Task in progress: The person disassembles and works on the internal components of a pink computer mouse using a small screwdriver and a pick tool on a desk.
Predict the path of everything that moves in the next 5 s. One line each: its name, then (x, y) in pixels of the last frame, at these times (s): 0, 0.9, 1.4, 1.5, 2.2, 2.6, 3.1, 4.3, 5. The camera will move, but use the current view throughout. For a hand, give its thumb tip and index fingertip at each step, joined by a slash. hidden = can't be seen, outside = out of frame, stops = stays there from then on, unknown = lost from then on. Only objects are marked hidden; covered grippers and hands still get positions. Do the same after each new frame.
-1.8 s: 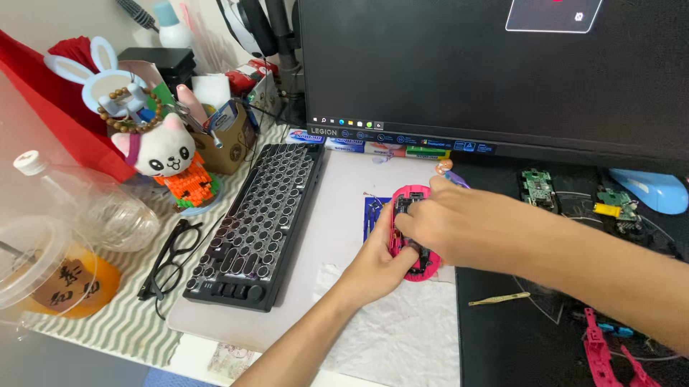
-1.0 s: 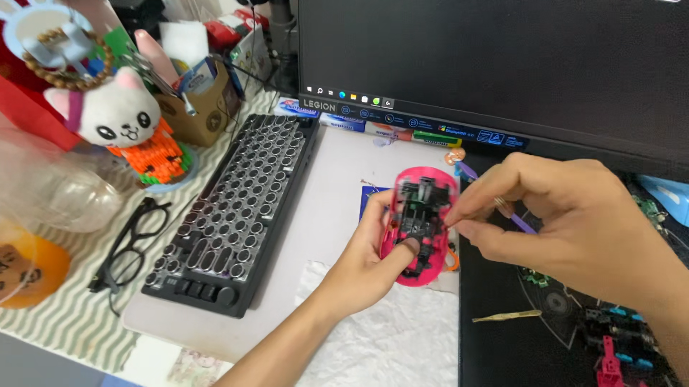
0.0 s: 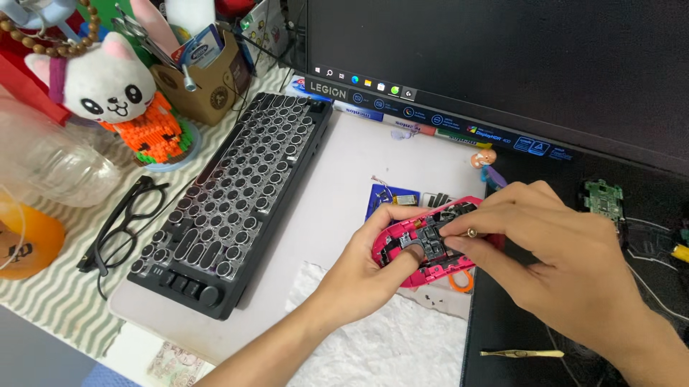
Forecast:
pink computer mouse: (428, 242) (428, 246) (430, 258) (431, 258) (431, 255) (430, 255) (431, 255) (433, 257) (433, 261)
small silver screwdriver: (461, 234) (460, 245) (456, 252) (455, 252) (466, 244) (463, 245) (463, 245) hidden hidden
left hand: (422, 247)/(432, 216) (424, 248)/(430, 222) (426, 255)/(438, 228) (427, 256)/(439, 229) (427, 253)/(437, 228) (424, 256)/(438, 229) (426, 256)/(439, 232) (423, 259)/(440, 232) (422, 263)/(439, 233)
right hand: (458, 240)/(446, 230) (453, 252)/(450, 247) (474, 246)/(448, 253) (454, 258)/(453, 256) (458, 250)/(462, 250) (455, 251)/(458, 253) (456, 251)/(458, 251) (476, 250)/(469, 266) (489, 249)/(481, 277)

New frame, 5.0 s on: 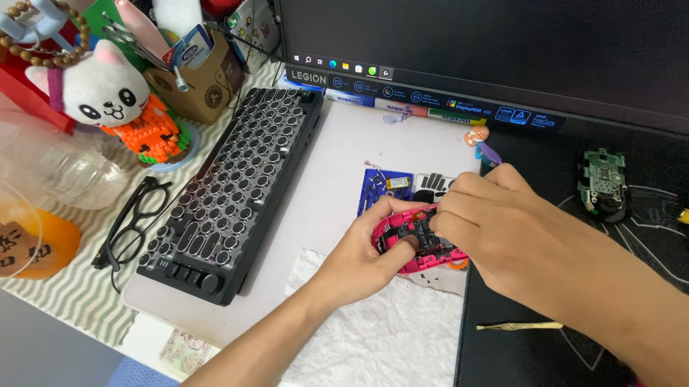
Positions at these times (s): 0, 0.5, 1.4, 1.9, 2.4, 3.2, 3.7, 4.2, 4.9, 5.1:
pink computer mouse: (421, 239) (410, 238) (406, 238) (408, 239) (411, 241) (415, 240) (415, 241) (427, 219) (405, 203) (412, 207)
small silver screwdriver: hidden hidden hidden hidden hidden hidden hidden (572, 252) (525, 230) (458, 234)
left hand: (410, 241)/(426, 211) (410, 239)/(425, 210) (413, 237)/(424, 212) (411, 237)/(423, 211) (409, 239)/(422, 217) (414, 238)/(425, 211) (412, 239)/(425, 211) (415, 228)/(428, 196) (404, 223)/(401, 192) (412, 227)/(407, 199)
right hand: (475, 223)/(467, 250) (433, 239)/(456, 251) (421, 243)/(458, 256) (413, 236)/(461, 249) (409, 238)/(447, 229) (429, 234)/(469, 241) (438, 240)/(462, 247) (553, 259)/(578, 271) (515, 235)/(514, 221) (460, 246)/(457, 231)

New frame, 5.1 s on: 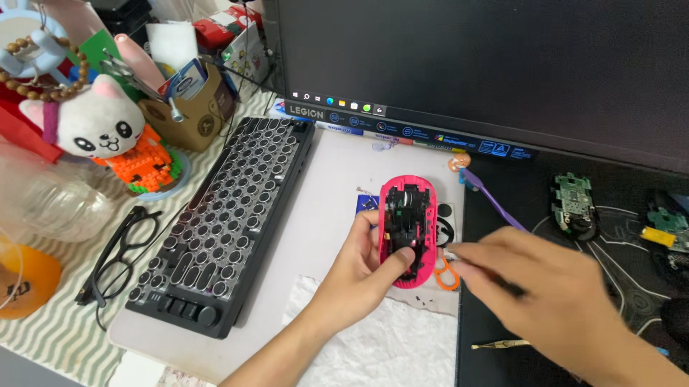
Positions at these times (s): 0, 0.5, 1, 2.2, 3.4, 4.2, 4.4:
pink computer mouse: (408, 231) (420, 236) (425, 232) (372, 212) (380, 237) (389, 245) (387, 236)
small silver screwdriver: (454, 257) (437, 243) (439, 242) (450, 247) (459, 243) (488, 227) (521, 226)
left hand: (409, 251)/(403, 223) (402, 244)/(410, 231) (402, 239)/(415, 218) (393, 238)/(361, 177) (395, 267)/(391, 209) (406, 277)/(397, 208) (405, 270)/(394, 200)
right hand: (457, 268)/(453, 253) (451, 258)/(444, 248) (451, 256)/(447, 251) (449, 248)/(450, 238) (462, 241)/(463, 236) (491, 219)/(492, 221) (517, 212)/(516, 224)

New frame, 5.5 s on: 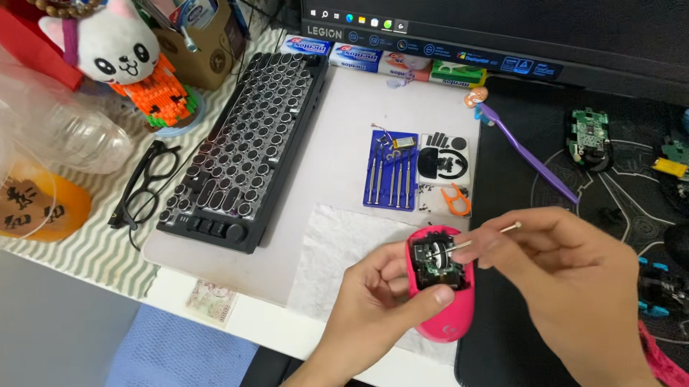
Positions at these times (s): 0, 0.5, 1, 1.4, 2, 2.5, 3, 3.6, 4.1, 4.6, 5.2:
pink computer mouse: (441, 283) (435, 296) (438, 298) (438, 297) (440, 299) (440, 298) (438, 298) (436, 299) (437, 299) stops
small silver screwdriver: (479, 240) (458, 243) (466, 243) (464, 242) (465, 244) (464, 246) (467, 246) (466, 250) (466, 251) (461, 262) (458, 267)
left hand: (445, 295)/(435, 246) (437, 306)/(441, 251) (449, 328)/(448, 252) (448, 325)/(447, 252) (450, 324)/(449, 252) (450, 327)/(448, 252) (447, 324)/(448, 253) (444, 323)/(448, 255) (441, 313)/(444, 254) (422, 283)/(440, 262) (419, 277)/(438, 270)
right hand: (488, 237)/(483, 237) (448, 239)/(461, 230) (457, 237)/(465, 235) (456, 240)/(462, 234) (452, 243)/(460, 239) (454, 244)/(462, 238) (455, 243)/(466, 237) (456, 247)/(467, 236) (453, 245)/(467, 237) (450, 249)/(457, 245) (447, 260)/(440, 256)

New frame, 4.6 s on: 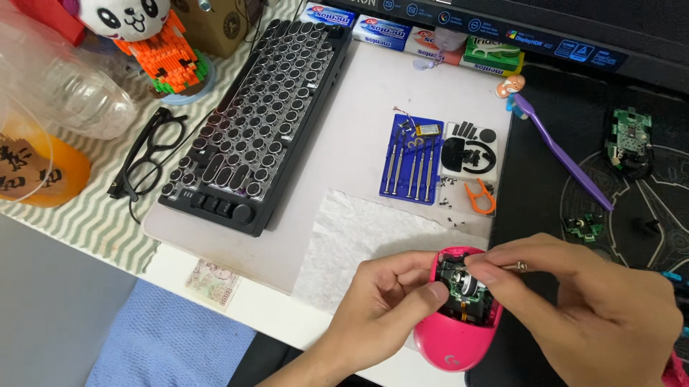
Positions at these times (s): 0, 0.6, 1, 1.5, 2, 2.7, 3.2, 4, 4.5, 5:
pink computer mouse: (460, 309) (456, 309) (458, 310) (450, 314) (456, 329) (454, 332) (457, 334) (467, 296) (459, 318) (454, 321)
small silver screwdriver: (494, 268) (492, 273) (496, 275) (516, 250) (498, 253) (499, 256) (503, 259) (527, 267) (516, 277) (516, 281)
left hand: (443, 285)/(465, 263) (439, 277)/(460, 271) (444, 281)/(460, 276) (430, 275)/(434, 226) (446, 274)/(450, 280) (446, 277)/(447, 287) (450, 280)/(450, 293) (448, 294)/(440, 226) (436, 291)/(462, 246) (440, 281)/(462, 261)
right hand: (482, 253)/(491, 249) (479, 265)/(471, 259) (483, 261)/(484, 260) (515, 240)/(519, 241) (509, 242)/(510, 241) (507, 248)/(506, 246) (501, 252)/(507, 245) (513, 265)/(506, 258) (506, 276)/(491, 263) (502, 285)/(498, 271)

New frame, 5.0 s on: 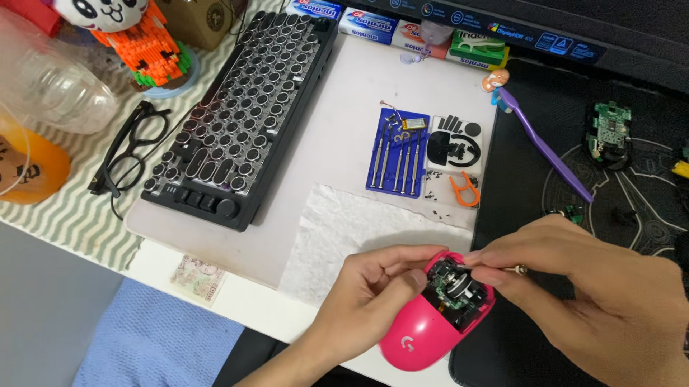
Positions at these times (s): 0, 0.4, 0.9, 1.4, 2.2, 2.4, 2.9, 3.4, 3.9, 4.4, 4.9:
small silver screwdriver: (494, 269) (487, 267) (486, 271) (480, 270) (473, 269) (469, 270) (464, 267) hidden hidden hidden hidden
right hand: (481, 273)/(477, 259) (474, 272)/(473, 260) (476, 277)/(471, 264) (472, 276)/(467, 263) (456, 275)/(459, 268) (451, 276)/(453, 269) (449, 279)/(459, 273) (428, 272)/(483, 277) (455, 257)/(476, 259) (454, 259)/(493, 274) (455, 258)/(502, 276)

